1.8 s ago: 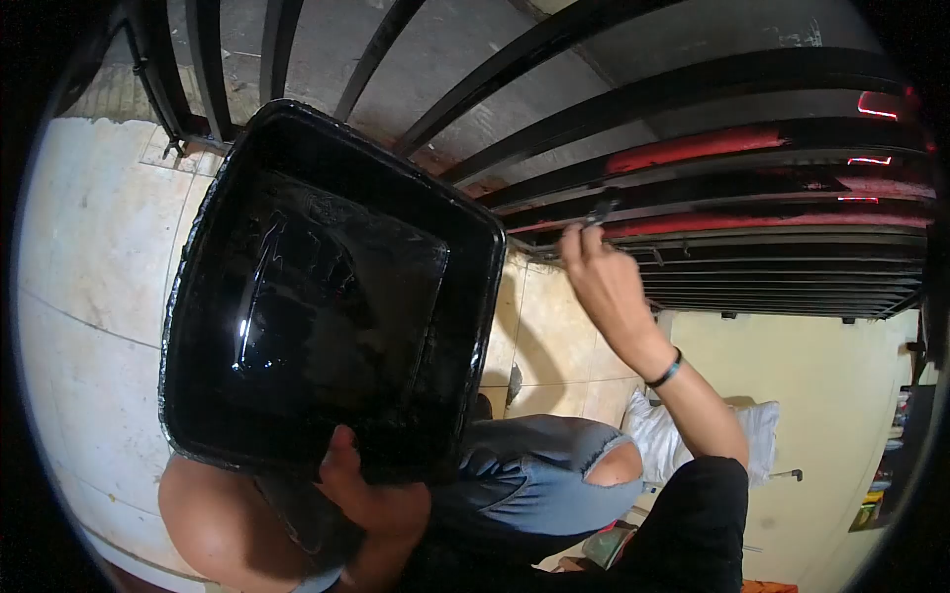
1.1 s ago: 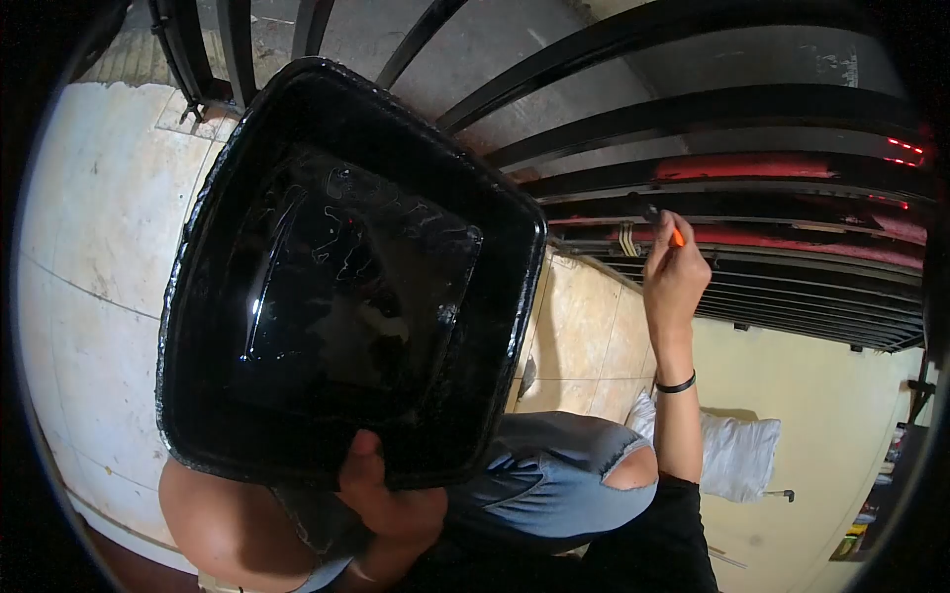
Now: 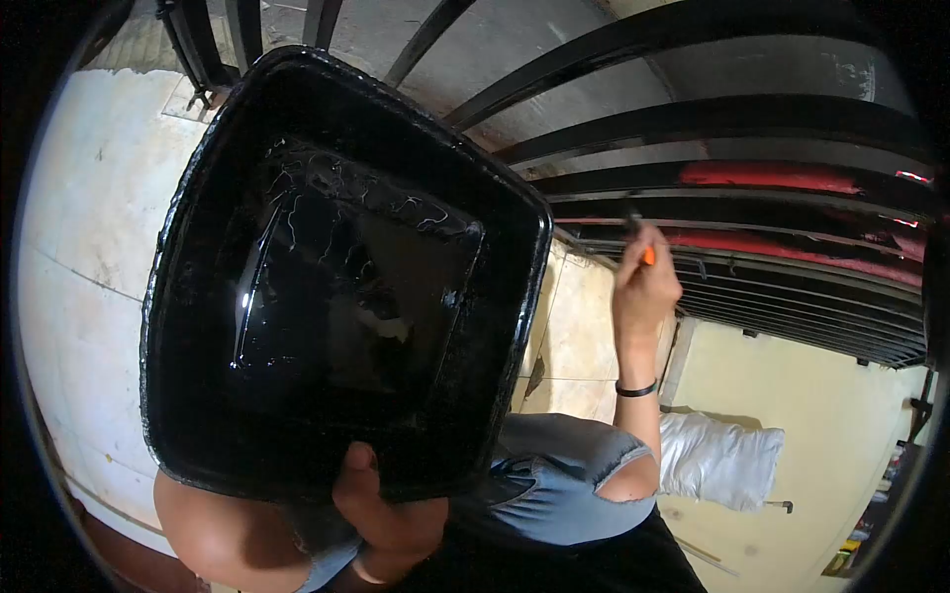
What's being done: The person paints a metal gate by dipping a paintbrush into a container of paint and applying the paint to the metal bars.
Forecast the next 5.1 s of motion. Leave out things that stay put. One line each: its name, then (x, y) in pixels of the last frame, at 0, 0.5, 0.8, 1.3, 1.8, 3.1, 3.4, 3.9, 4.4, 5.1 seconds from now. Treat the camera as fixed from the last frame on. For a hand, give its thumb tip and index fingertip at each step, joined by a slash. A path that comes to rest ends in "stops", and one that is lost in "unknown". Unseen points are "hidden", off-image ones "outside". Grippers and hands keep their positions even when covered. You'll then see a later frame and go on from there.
black plastic paint container: (344, 279) (350, 277) (355, 278) (350, 281) (350, 286) (375, 256) (423, 247) (418, 251) (413, 251) (397, 248)
orange-handled paintbrush: (638, 233) (617, 247) (608, 245) (579, 241) (580, 240) (930, 300) (885, 223) (917, 245) (905, 238) (926, 289)
left hand: (439, 449)/(376, 435) (441, 448)/(377, 442) (437, 446)/(388, 442) (435, 454)/(354, 440) (423, 446)/(342, 440) (332, 391)/(337, 353) (432, 394)/(381, 348) (403, 385)/(383, 327) (373, 378)/(388, 336) (421, 387)/(372, 355)
right hand: (639, 233)/(644, 224) (610, 249)/(620, 238) (606, 246)/(614, 236) (573, 244)/(578, 235) (579, 243)/(589, 233) unknown

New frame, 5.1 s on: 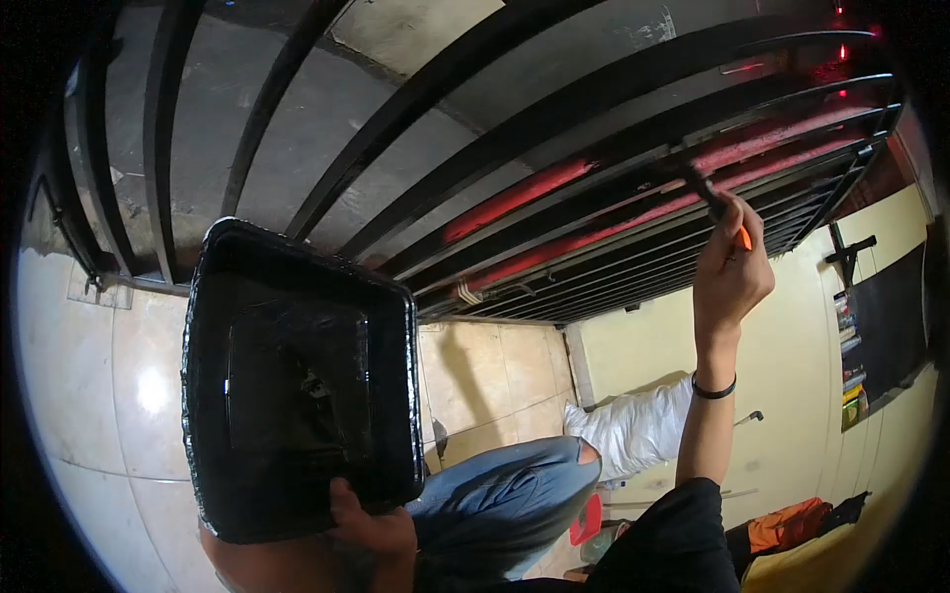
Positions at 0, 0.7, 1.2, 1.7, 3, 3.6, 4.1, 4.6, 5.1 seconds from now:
black plastic paint container: (301, 381) (304, 379) (305, 380) (303, 381) (220, 421) (222, 412) stops
orange-handled paintbrush: (714, 202) (654, 215) (735, 159) (697, 185) (478, 306) (530, 244) (580, 234) (492, 275) (471, 313)
left hand: (368, 479)/(320, 469) (372, 469)/(336, 477) (375, 469)/(341, 472) (372, 473)/(332, 479) (293, 521)/(267, 499) (338, 497)/(279, 504) (337, 498)/(278, 503) stops
right hand: (726, 205)/(724, 203) (659, 210)/(666, 207) (751, 141)/(744, 154) (693, 187)/(699, 183) (474, 310)/(479, 299) (535, 240)/(536, 237) (586, 232)/(588, 226) (495, 280)/(498, 270) (462, 315)/(469, 300)

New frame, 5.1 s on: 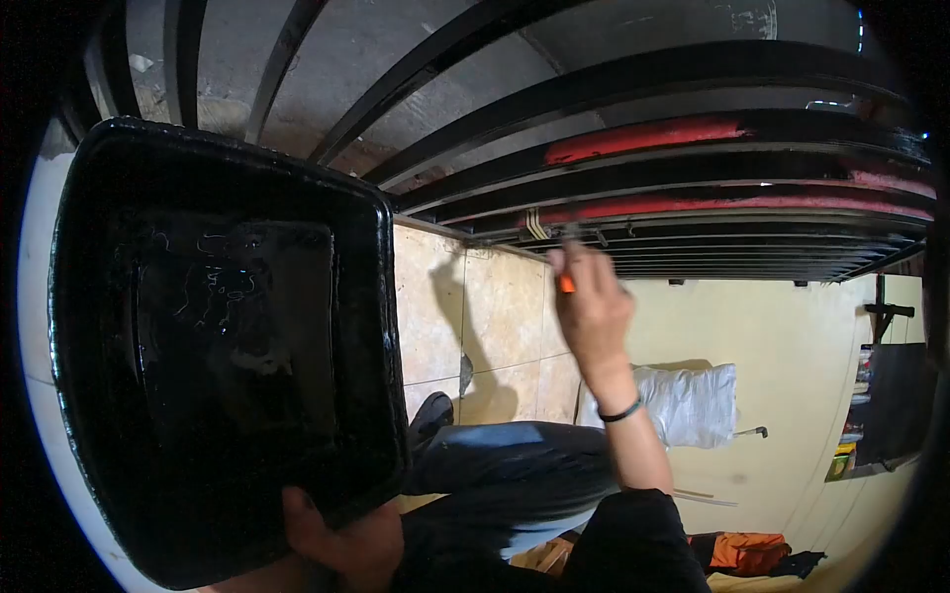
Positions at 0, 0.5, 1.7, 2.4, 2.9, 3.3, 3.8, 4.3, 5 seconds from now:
black plastic paint container: (229, 347) (238, 337) (254, 310) (256, 323) (261, 318) (256, 319) (234, 354) stops
orange-handled paintbrush: (567, 255) (832, 234) (900, 212) hidden (906, 195) (890, 218) (554, 287) (468, 243) (465, 259)
left hand: (357, 470)/(288, 477) (327, 485)/(275, 442) (332, 431)/(293, 432) (347, 449)/(310, 437) (339, 457)/(314, 431) (336, 447)/(294, 434) (358, 469)/(295, 483) (374, 470)/(299, 502) (369, 471)/(301, 501)
right hand: (555, 255)/(568, 239) (822, 250)/(827, 236) (915, 204)/(905, 200) unknown

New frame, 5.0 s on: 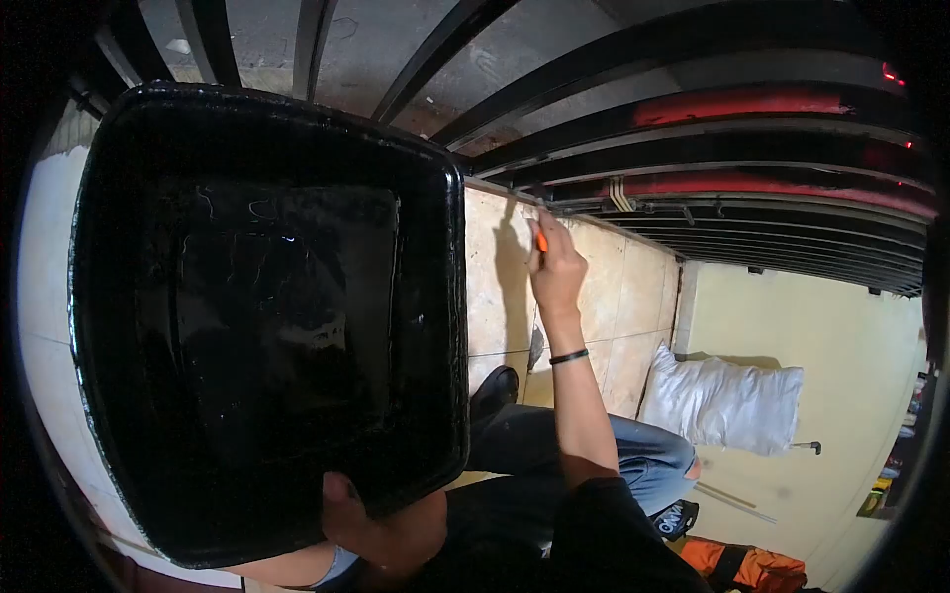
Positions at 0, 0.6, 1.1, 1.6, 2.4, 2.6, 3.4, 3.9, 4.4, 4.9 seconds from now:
black plastic paint container: (270, 317) (299, 313) (341, 329) (404, 313) (469, 312) (489, 315) (446, 313) (448, 305) (457, 293) (522, 292)
orange-handled paintbrush: (539, 225) (591, 232) (532, 232) (538, 238) (548, 236) (537, 239) (594, 241) (610, 243) (619, 242) (640, 238)
left hand: (409, 441)/(325, 466) (388, 415)/(328, 440) (388, 480)/(342, 492) (438, 399)/(412, 432) (461, 393)/(508, 434) (479, 391)/(522, 420) (448, 413)/(472, 424) (436, 419)/(493, 418) (441, 405)/(508, 409) (512, 378)/(550, 398)
right hand: (536, 233)/(540, 216) (594, 246)/(593, 233) (530, 245)/(533, 235) (547, 251)/(539, 240) (563, 254)/(545, 238) (552, 252)/(536, 238) (600, 259)/(593, 243) (601, 253)/(613, 242) (606, 254)/(624, 245) (621, 251)/(641, 244)

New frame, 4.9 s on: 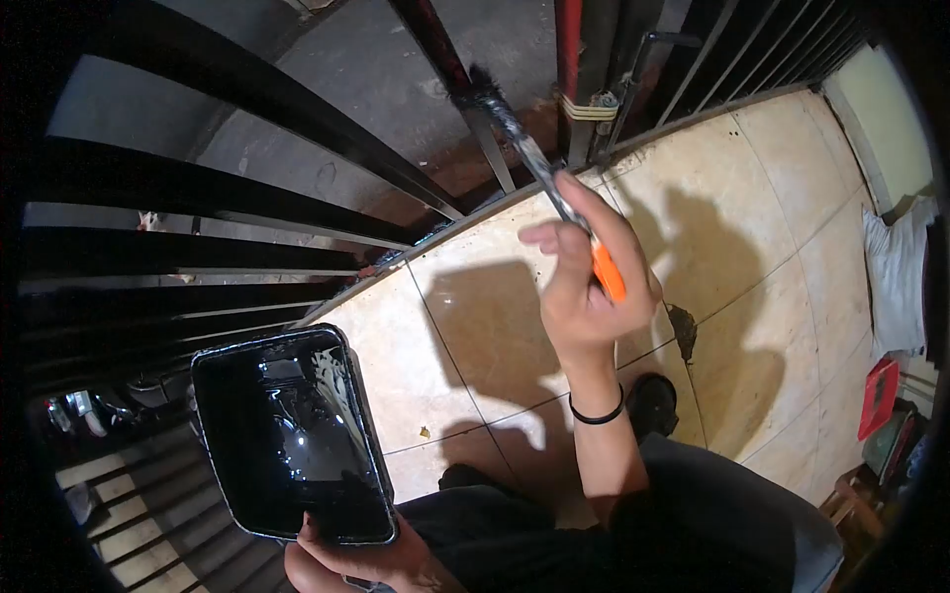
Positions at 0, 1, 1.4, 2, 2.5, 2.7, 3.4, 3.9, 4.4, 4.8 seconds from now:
black plastic paint container: (291, 434) (294, 439) (291, 449) (273, 461) (271, 468) (253, 470) (181, 565) (194, 583) (200, 563) (207, 543)
orange-handled paintbrush: (549, 182) (543, 166) (520, 147) outside (613, 2) (533, 150) (572, 216) (580, 224) (564, 234) (542, 227)
left hand: (348, 497)/(310, 522) (318, 513)/(305, 501) (314, 520)/(303, 505) (284, 537)/(285, 514) (284, 532)/(289, 507) (288, 555)/(282, 530) (238, 559)/(200, 547) (242, 543)/(211, 530) (254, 558)/(233, 541) (267, 575)/(255, 554)
right hand: (537, 230)/(552, 193) (526, 222)/(536, 179) (526, 168)/(524, 130) (586, 57)/outside (600, 88)/(605, 16) (549, 197)/(557, 152) (576, 227)/(574, 207) (582, 236)/(578, 218) (572, 259)/(576, 226) (529, 245)/(534, 220)

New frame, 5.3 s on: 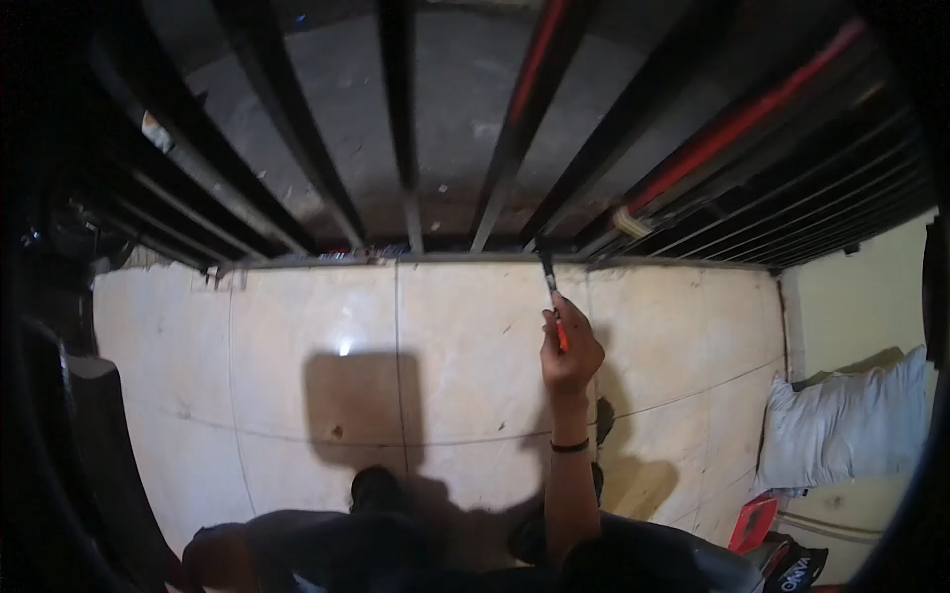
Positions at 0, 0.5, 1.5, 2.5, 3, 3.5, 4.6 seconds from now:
black plastic paint container: (107, 467) (86, 428) hidden (107, 374) (109, 361) (114, 342) (85, 363)
orange-handled paintbrush: (555, 301) (753, 169) (830, 123) hidden hidden hidden hidden
right hand: (543, 314)/(556, 297) (746, 205)/(761, 177) (827, 153)/(847, 117) unknown

